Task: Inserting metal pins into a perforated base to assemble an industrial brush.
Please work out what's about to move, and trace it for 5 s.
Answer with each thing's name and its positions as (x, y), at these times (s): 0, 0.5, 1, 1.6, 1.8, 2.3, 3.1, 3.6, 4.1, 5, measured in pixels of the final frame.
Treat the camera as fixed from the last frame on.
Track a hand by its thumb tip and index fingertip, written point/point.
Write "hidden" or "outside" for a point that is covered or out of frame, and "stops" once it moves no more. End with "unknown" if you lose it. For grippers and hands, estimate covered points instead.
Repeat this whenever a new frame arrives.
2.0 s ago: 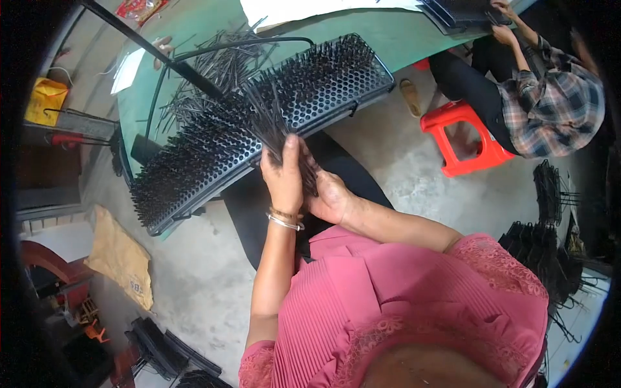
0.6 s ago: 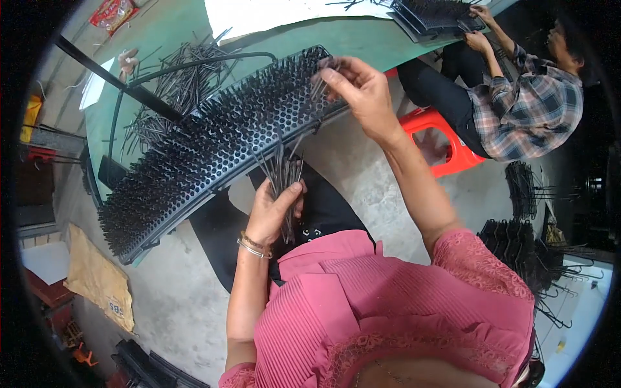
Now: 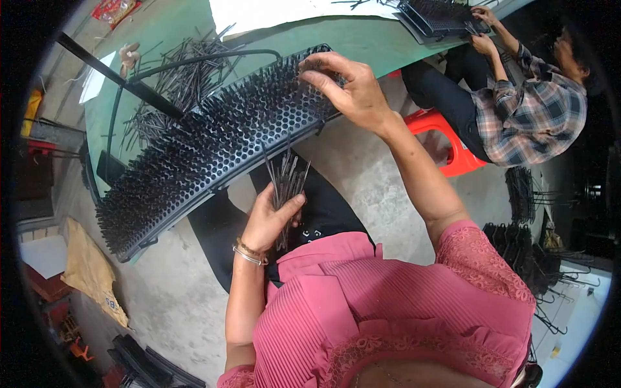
bundle of dark metal pins: (287, 187) (289, 190) (292, 190) (293, 188) (293, 186) (299, 179) (297, 182) (300, 183) (307, 184) (295, 177)
thin metal pin: hidden hidden hidden hidden hidden hidden (281, 155) (286, 158) (299, 149) hidden
left hand: (303, 197)/(299, 190) (306, 202)/(303, 192) (309, 203)/(305, 192) (311, 201)/(306, 191) (311, 199)/(306, 187) (318, 185)/(315, 177) (309, 203)/(300, 171) (313, 203)/(303, 167) (317, 201)/(307, 164) (312, 181)/(310, 174)
right hand: (310, 78)/(306, 65) (306, 85)/(302, 75) (301, 96)/(298, 80) (298, 97)/(297, 86) (299, 95)/(297, 84) (309, 79)/(312, 46) (310, 84)/(310, 73) (304, 87)/(303, 76) (309, 123)/(301, 116) (319, 86)/(318, 69)

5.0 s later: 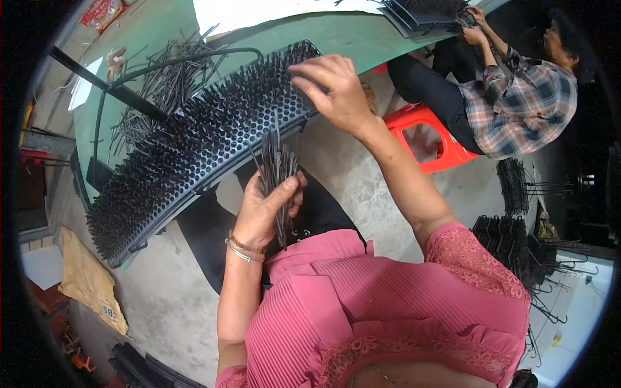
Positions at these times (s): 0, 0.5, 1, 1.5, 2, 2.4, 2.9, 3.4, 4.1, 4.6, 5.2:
bundle of dark metal pins: (278, 176) (285, 176) (291, 171) (275, 171) (274, 174) (264, 178) (248, 195) (246, 198) (260, 197) (270, 186) (258, 187)
small bunch of metal pins: hidden hidden hidden hidden hidden hidden hidden hidden hidden (272, 149) (283, 134)
left hand: (295, 179)/(294, 172) (305, 184)/(300, 172) (310, 173)/(308, 165) (296, 176)/(293, 160) (293, 179)/(289, 166) (286, 178)/(280, 167) (267, 195)/(266, 182) (262, 199)/(261, 180) (283, 208)/(274, 192) (290, 196)/(283, 182) (273, 190)/(272, 184)
right hand: (300, 83)/(298, 65) (304, 101)/(298, 95) (305, 77)/(303, 61) (300, 85)/(296, 73) (298, 79)/(299, 70) (274, 141)/(275, 137) (262, 136)/(259, 116) (251, 102)/(249, 78) (251, 163)/(248, 157) (272, 120)/(265, 121) (290, 100)/(282, 98)

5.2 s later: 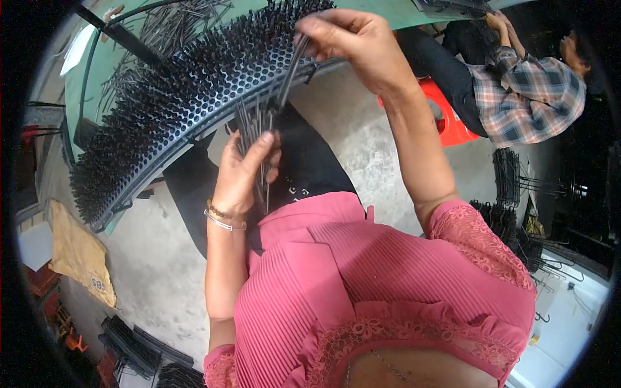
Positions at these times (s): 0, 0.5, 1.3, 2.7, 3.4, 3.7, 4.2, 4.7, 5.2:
bundle of dark metal pins: (256, 132) (267, 138) (265, 136) stops
small bunch of metal pins: (292, 70) (281, 110) hidden hidden hidden hidden hidden hidden hidden
small bunch of metal pins: hidden hidden hidden hidden (284, 102) (297, 32) hidden hidden hidden
left hand: (274, 135)/(272, 131) (285, 136)/(282, 131) (283, 141)/(277, 129) (276, 140)/(270, 123) (281, 137)/(274, 115) (282, 134)/(279, 119) (286, 142)/(277, 117) stops
right hand: (305, 33)/(295, 34) (283, 79)/(277, 85) (284, 89)/(276, 85) (282, 33)/(277, 17) (287, 64)/(283, 63) (309, 12)/(306, 7) (307, 12)/(308, 6) (289, 40)/(287, 30) (289, 37)/(287, 25)

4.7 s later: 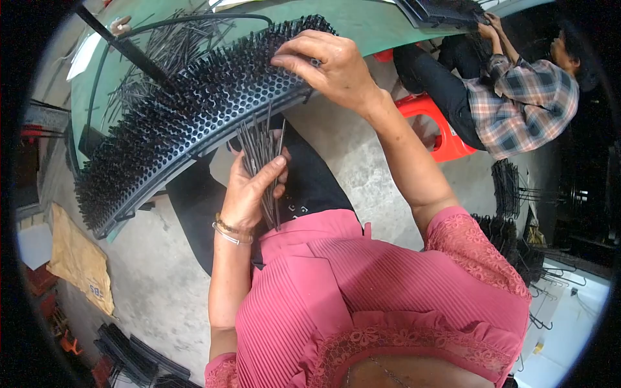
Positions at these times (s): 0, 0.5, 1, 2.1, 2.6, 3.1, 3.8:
bundle of dark metal pins: (261, 155) (261, 153) (253, 156) (181, 203) (158, 184) (197, 181) (221, 179)
left hand: (284, 159)/(276, 136) (282, 158)/(276, 137) (272, 157)/(268, 138) (188, 192)/(192, 177) (179, 170)/(157, 150) (203, 173)/(207, 156) (239, 179)/(238, 163)
right hand: (286, 62)/(284, 52) (286, 58)/(285, 46) (272, 96)/(269, 92) (192, 112)/(186, 100) (212, 151)/(187, 161) (227, 146)/(210, 158) (223, 131)/(224, 127)

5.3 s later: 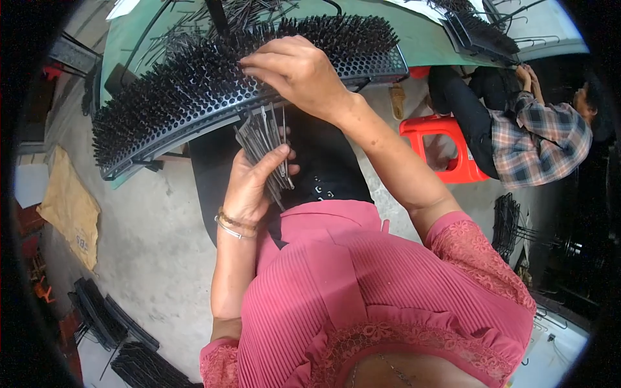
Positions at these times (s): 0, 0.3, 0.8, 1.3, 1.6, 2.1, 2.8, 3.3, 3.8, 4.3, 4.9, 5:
bundle of dark metal pins: (265, 145) (262, 143) (274, 140) (274, 143) (275, 142) (275, 143) (270, 143) (268, 142) (279, 133) (298, 132) stops
left hand: (286, 148)/(283, 134) (284, 141)/(282, 128) (296, 141)/(295, 130) (290, 140)/(291, 127) (295, 143)/(293, 129) (292, 141)/(293, 128) (287, 138)/(290, 125) (287, 137)/(292, 127) (297, 128)/(303, 119) (317, 127)/(324, 126) (314, 134)/(321, 123) (312, 133)/(318, 122)
right hand: (252, 78)/(249, 67) (277, 99)/(276, 87) (294, 94)/(289, 93) (290, 47)/(288, 33) (283, 56)/(281, 43) (277, 71)/(271, 56) (273, 65)/(273, 56) (272, 69)/(273, 59) (298, 104)/(293, 105) (321, 32)/(322, 26) (305, 56)/(307, 47) (307, 55)/(309, 46)

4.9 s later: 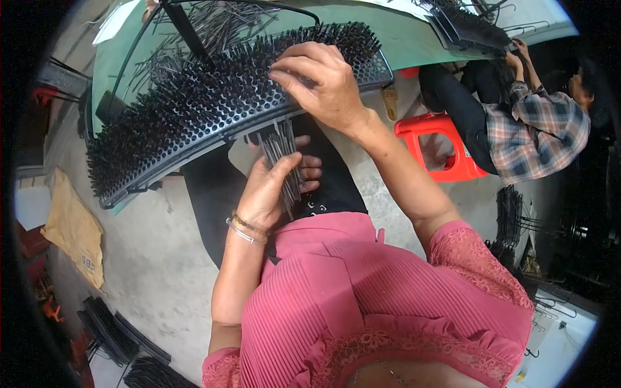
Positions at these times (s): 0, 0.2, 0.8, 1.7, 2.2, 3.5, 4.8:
bundle of dark metal pins: (280, 154) (278, 153) (281, 150) (286, 151) (288, 155) (303, 144) (302, 151)
left hand: (298, 153)/(306, 140) (296, 153)/(303, 140) (299, 143)/(307, 134) (303, 148)/(312, 140) (304, 152)/(315, 142) (324, 138)/(329, 132) (324, 146)/(329, 139)
right hand: (281, 76)/(282, 66) (284, 73)/(285, 64) (302, 107)/(297, 105) (307, 57)/(302, 47) (295, 77)/(289, 61) (351, 45)/(348, 39) (325, 70)/(322, 55)

